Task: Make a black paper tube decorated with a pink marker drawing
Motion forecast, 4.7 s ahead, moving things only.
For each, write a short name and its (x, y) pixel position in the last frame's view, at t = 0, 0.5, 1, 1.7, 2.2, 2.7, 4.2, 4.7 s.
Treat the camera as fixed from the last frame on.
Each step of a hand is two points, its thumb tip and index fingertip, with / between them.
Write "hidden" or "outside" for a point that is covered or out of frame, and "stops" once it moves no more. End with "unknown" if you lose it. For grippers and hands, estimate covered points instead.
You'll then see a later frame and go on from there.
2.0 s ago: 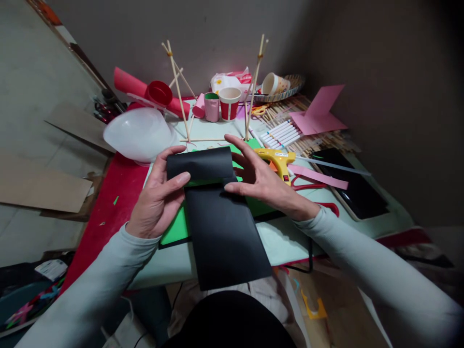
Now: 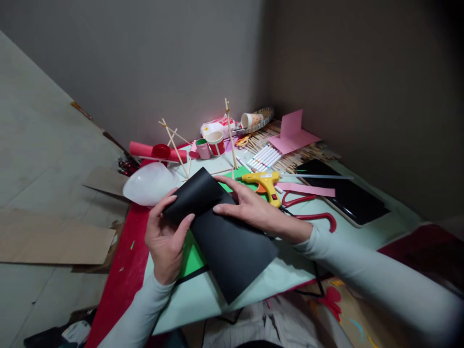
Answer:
black paper sheet: (221, 237) (215, 236) (225, 222) (250, 184) (261, 164) (261, 165) (227, 214) (215, 243)
green paper-covered cup: hidden (191, 199) (200, 192) (195, 160) (198, 155) (205, 159) (199, 158) (199, 158)
left hand: (194, 213)/(175, 198) (177, 190)/(185, 192) (208, 201)/(199, 186) (196, 157)/(195, 154) (200, 154)/(201, 150) (208, 162)/(203, 154) (178, 185)/(174, 185) (153, 250)/(157, 229)
right hand: (211, 208)/(209, 177) (208, 213)/(205, 182) (218, 205)/(211, 181) (255, 183)/(255, 160) (268, 170)/(273, 143) (269, 171)/(273, 144) (256, 216)/(238, 183) (266, 182)/(288, 188)

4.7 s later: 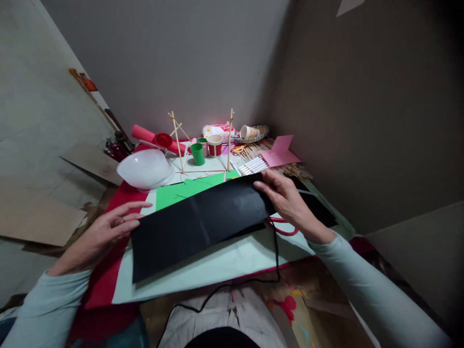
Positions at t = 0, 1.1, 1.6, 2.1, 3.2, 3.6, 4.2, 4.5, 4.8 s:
black paper sheet: (202, 224) (201, 203) (185, 186) (185, 186) (180, 188) (181, 195) (183, 203) (194, 212) (188, 215)
left hand: (144, 223)/(149, 207) (192, 189)/(193, 193) (176, 180)/(178, 180) (181, 180)/(179, 175) (173, 177)/(174, 176) (162, 175)/(169, 178) (176, 183)/(171, 200) (190, 191)/(182, 205) (184, 189)/(180, 197)
right hand: (253, 181)/(268, 189) (223, 149)/(220, 163) (199, 174)/(203, 185) (200, 179)/(201, 190) (206, 191)/(210, 205) (205, 195)/(207, 209) (200, 193)/(203, 170) (167, 184)/(184, 156) (157, 182)/(167, 157)

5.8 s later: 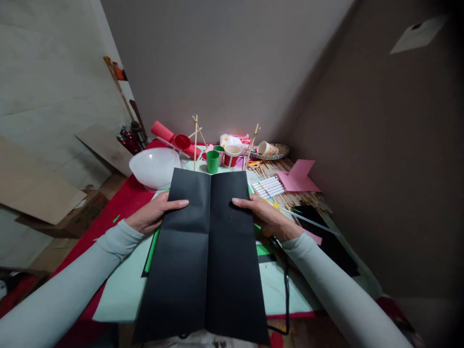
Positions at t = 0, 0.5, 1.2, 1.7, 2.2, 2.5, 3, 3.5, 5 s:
black paper sheet: (208, 246) (195, 255) (207, 252) (205, 243) (209, 220) (208, 218) (210, 237) (205, 230) (201, 204)
left hand: (191, 203)/(194, 194) (184, 197)/(184, 193) (177, 207)/(176, 207) (174, 196)/(177, 188) (189, 205)/(191, 195) (191, 209)/(195, 199) (187, 209)/(189, 201) (177, 191)/(181, 195) (196, 202)/(199, 193)
right hand: (232, 204)/(232, 206) (240, 208)/(232, 203) (246, 203)/(240, 204) (244, 199)/(237, 194) (231, 206)/(230, 202) (229, 216)/(227, 199) (235, 212)/(229, 210) (238, 208)/(232, 205) (220, 179)/(223, 189)

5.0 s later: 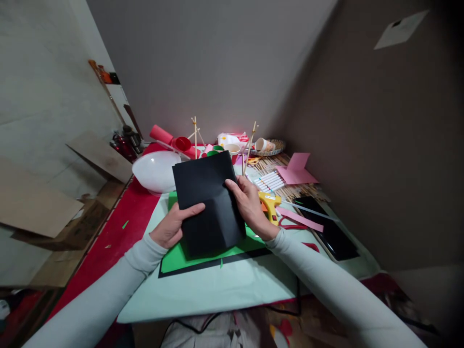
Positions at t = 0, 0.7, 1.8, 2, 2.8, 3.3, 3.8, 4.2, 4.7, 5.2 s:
black paper sheet: (209, 203) (201, 204) (218, 252) (215, 245) (207, 241) (213, 242) (209, 241) (209, 239) (210, 227) (207, 223)
left hand: (205, 201)/(205, 193) (205, 206)/(199, 193) (199, 212)/(198, 208) (202, 213)/(197, 210) (204, 240)/(217, 218) (202, 241)/(206, 215) (181, 246)/(202, 236) (203, 281)/(209, 244) (197, 248)/(204, 242) (191, 224)/(180, 221)
right hand: (226, 178)/(229, 188) (206, 200)/(216, 182) (220, 227)/(221, 231) (218, 227)/(222, 223) (206, 251)/(204, 223) (221, 248)/(223, 218) (222, 248)/(220, 221) (226, 276)/(219, 242) (233, 244)/(235, 249) (227, 216)/(234, 217)

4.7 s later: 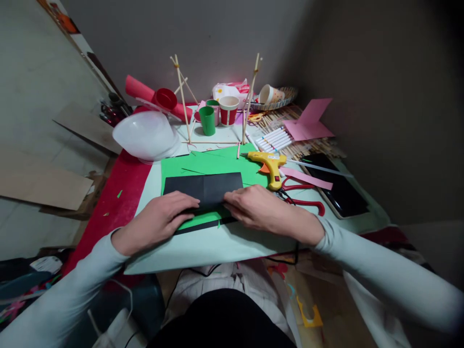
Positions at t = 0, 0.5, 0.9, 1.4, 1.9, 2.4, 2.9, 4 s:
black paper sheet: (204, 191) (203, 188) (202, 187) (202, 189) (202, 182) (220, 188) (224, 175) (210, 157)
left hand: (192, 212)/(200, 206) (185, 189)/(174, 188) (185, 182)/(173, 184) (184, 182)/(178, 179) (180, 176)/(175, 179) (230, 188)/(225, 182) (231, 171)/(223, 168) (222, 159)/(212, 153)
right hand: (229, 206)/(232, 211) (224, 180)/(232, 181) (226, 179)/(231, 178) (228, 180)/(232, 177) (228, 163)/(232, 164) (224, 138)/(220, 126) (232, 140)/(224, 154) (220, 150)/(221, 160)

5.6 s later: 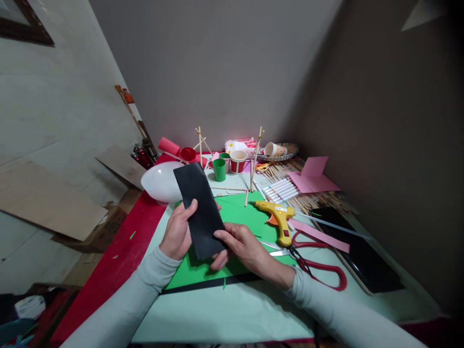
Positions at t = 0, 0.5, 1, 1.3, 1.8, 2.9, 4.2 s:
black paper sheet: (201, 210) (216, 236) (208, 238) (202, 234) (195, 226) (192, 222) (206, 237)
green paper-covered cup: (220, 170) (220, 170) (220, 170) (220, 170) (220, 170) (218, 172) (198, 205)
left hand: (204, 198)/(207, 197) (226, 227)/(228, 222) (210, 222)/(203, 194) (204, 216)/(202, 199) (196, 210)/(196, 196) (193, 209)/(190, 192) (204, 223)/(196, 211)
right hand: (211, 231)/(215, 241) (224, 190)/(227, 201) (221, 184)/(215, 194) (220, 174)/(220, 173) (220, 184)/(222, 179) (218, 170)/(219, 166) (213, 216)/(212, 212)

